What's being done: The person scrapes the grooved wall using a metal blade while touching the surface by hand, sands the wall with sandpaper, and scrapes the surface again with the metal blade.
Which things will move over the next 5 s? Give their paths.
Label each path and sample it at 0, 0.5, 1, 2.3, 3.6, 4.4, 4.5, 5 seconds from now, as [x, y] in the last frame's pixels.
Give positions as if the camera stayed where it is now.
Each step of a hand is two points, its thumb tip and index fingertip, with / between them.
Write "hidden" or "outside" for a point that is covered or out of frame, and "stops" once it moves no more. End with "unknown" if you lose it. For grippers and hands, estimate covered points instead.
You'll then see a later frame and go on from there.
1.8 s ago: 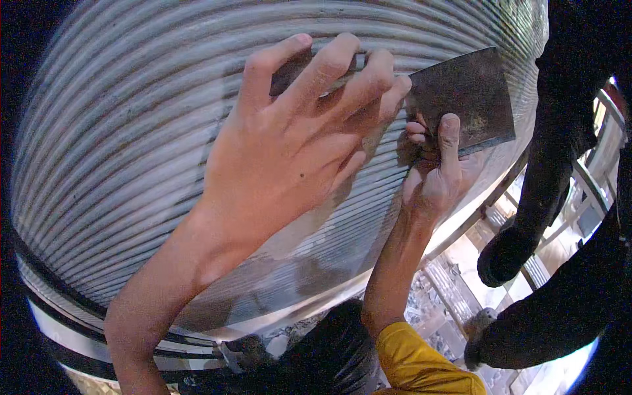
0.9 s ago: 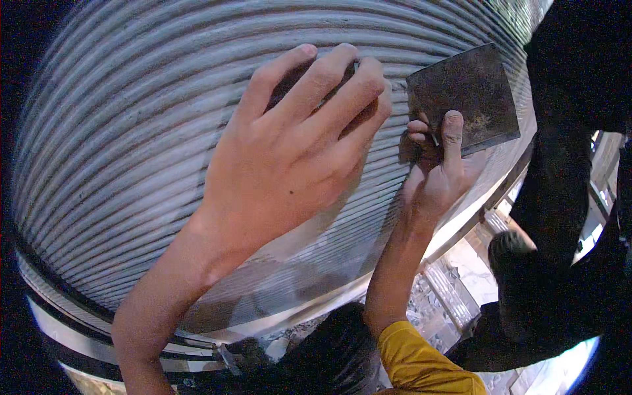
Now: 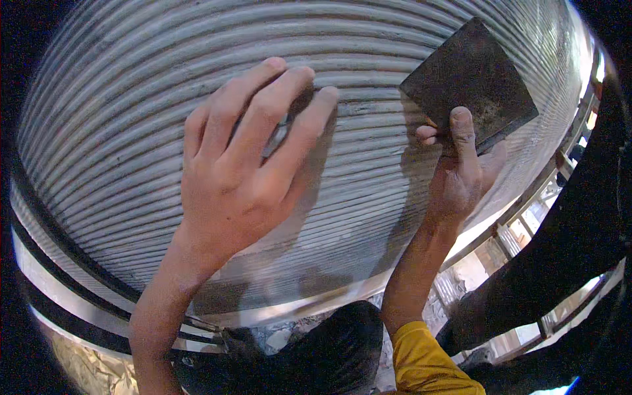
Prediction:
square metal scraper blade: [468, 87] [448, 67] [449, 62] [492, 53] [489, 51] [489, 57] [486, 55] [484, 149]
left hand: [294, 141]/[327, 96] [293, 155]/[353, 97] [318, 91]/[347, 6] [362, 85]/[408, 44] [360, 91]/[400, 53] [362, 96]/[399, 63] [364, 96]/[400, 63] [350, 101]/[390, 68]
right hand: [459, 105]/[463, 94] [436, 90]/[447, 83] [480, 68]/[482, 48] [509, 60]/[532, 27] [479, 60]/[525, 35] [506, 73]/[532, 45] [509, 74]/[532, 48] [489, 152]/[504, 140]

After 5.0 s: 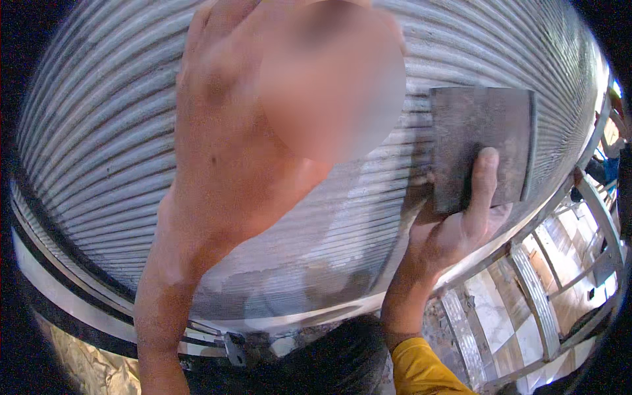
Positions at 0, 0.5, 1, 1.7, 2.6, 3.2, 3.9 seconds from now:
square metal scraper blade: [482, 146] [460, 141] [461, 138] [451, 135] [455, 139] [440, 134] [454, 142]
left hand: [345, 98]/[378, 66] [397, 211]/[422, 163] [392, 181]/[413, 154] [382, 191]/[407, 155] [389, 187]/[408, 158] [384, 187]/[402, 159] [377, 195]/[399, 165]
right hand: [485, 146]/[504, 139] [447, 152]/[469, 140] [457, 152]/[487, 146] [448, 151]/[476, 144] [453, 156]/[476, 152] [445, 153]/[470, 146] [456, 158]/[480, 151]

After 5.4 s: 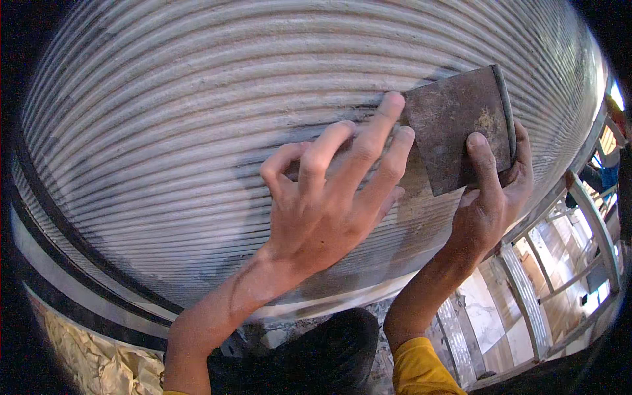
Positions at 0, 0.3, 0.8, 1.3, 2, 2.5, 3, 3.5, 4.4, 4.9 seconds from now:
square metal scraper blade: [462, 128] [458, 122] [477, 139] [460, 119] [458, 113] [456, 111] [457, 111] [454, 109] [443, 108] [457, 109]
left hand: [383, 190]/[401, 137] [377, 190]/[397, 137] [352, 196]/[374, 157] [355, 184]/[381, 138] [355, 186]/[375, 144] [351, 186]/[368, 150] [352, 185]/[368, 149] [353, 184]/[370, 148] [353, 181]/[367, 148] [351, 179]/[359, 146]
right hand: [476, 130]/[496, 116] [473, 126]/[494, 107] [490, 142]/[513, 126] [477, 123]/[503, 107] [466, 110]/[489, 91] [473, 116]/[499, 96] [472, 114]/[497, 96] [471, 112]/[495, 93] [458, 113]/[481, 91] [473, 110]/[494, 95]

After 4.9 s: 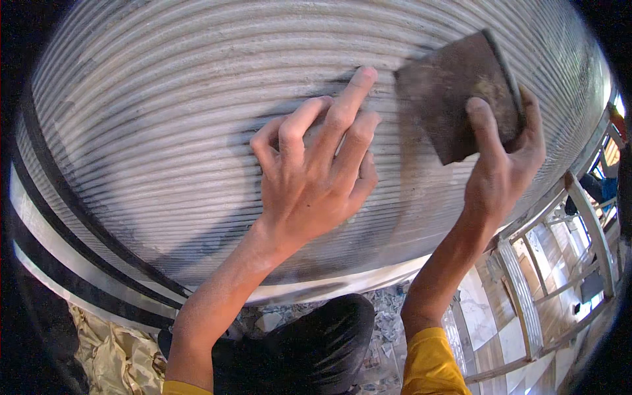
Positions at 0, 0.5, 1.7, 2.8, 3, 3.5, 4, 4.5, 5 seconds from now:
square metal scraper blade: [459, 95] [455, 93] [446, 129] [439, 141] [437, 140] [438, 144] [429, 141] [421, 151] [403, 136]
left hand: [357, 155]/[367, 122] [354, 157]/[365, 126] [348, 161]/[373, 136] [347, 162]/[364, 143] [348, 163]/[365, 144] [345, 162]/[363, 144] [346, 161]/[361, 143] [344, 163]/[352, 148] [334, 154]/[347, 131]
right hand: [473, 96]/[495, 85] [472, 105]/[496, 91] [456, 133]/[476, 130] [444, 156]/[465, 153] [441, 157]/[462, 155] [438, 156]/[462, 160] [430, 153]/[458, 155] [429, 161]/[455, 156] [420, 144]/[450, 141]

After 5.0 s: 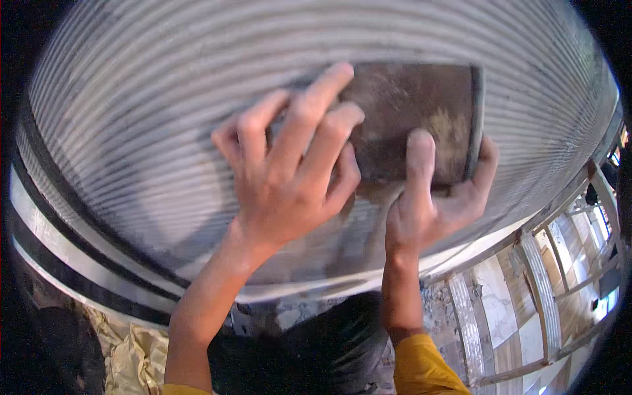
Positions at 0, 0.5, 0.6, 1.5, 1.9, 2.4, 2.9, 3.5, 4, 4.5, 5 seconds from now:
square metal scraper blade: [411, 122] [282, 299] [260, 307] [249, 359] [286, 344] [283, 336] [291, 323] [289, 323] [299, 325] [301, 327] [287, 326]
beige sandpaper piece: [288, 316] [288, 316] [288, 316] [342, 241] [358, 74] [416, 69] [290, 74] [461, 65] [406, 38] [339, 56] [433, 93]
left hand: [334, 147]/[345, 120] [251, 303]/[244, 291] [237, 314]/[233, 307] [226, 344]/[231, 345] [269, 330]/[271, 330] [276, 317]/[278, 316] [282, 307]/[284, 306] [287, 304]/[290, 303] [294, 307]/[297, 307] [293, 311]/[295, 312] [283, 309]/[285, 308]
right hand: [430, 130]/[465, 125] [314, 303]/[324, 267] [314, 305]/[317, 276] [346, 278]/[341, 270] [393, 107]/[381, 67] [398, 109]/[384, 65] [340, 117]/[319, 80] [438, 90]/[430, 51] [385, 84]/[368, 47] [363, 105]/[338, 58] [390, 138]/[379, 93]

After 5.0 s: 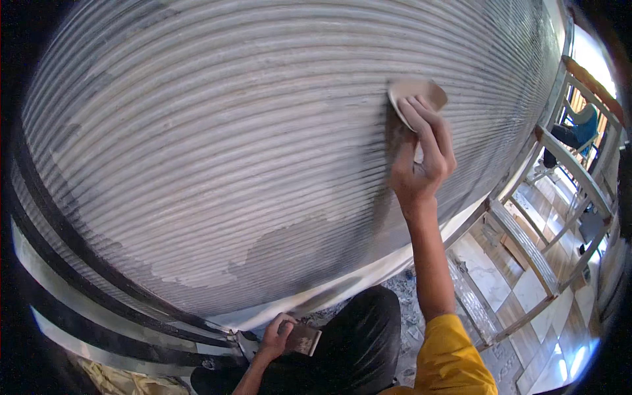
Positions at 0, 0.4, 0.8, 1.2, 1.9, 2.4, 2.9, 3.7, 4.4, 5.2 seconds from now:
square metal scraper blade: [302, 339] [302, 339] [313, 337] [305, 339] [307, 342] [300, 346] [293, 347] [329, 339] [405, 234] [424, 221]
beige sandpaper piece: [415, 101] [402, 99] [331, 103] [396, 100] [406, 100] [433, 97] [363, 97] [352, 216] [340, 299] [340, 299]
left hand: [294, 322]/[295, 322] [294, 323]/[296, 323] [301, 322]/[303, 321] [296, 324]/[298, 323] [298, 327]/[299, 328] [290, 332]/[291, 331] [283, 334]/[284, 334] [307, 326]/[308, 324] [359, 184]/[357, 128] [333, 170]/[335, 126]
right hand: [384, 137]/[378, 104] [378, 133]/[374, 105] [337, 134]/[334, 109] [384, 115]/[375, 96] [382, 120]/[378, 98] [420, 117]/[414, 97] [359, 135]/[348, 112] [311, 304]/[287, 281] [406, 237]/[416, 218] [444, 220]/[446, 196]

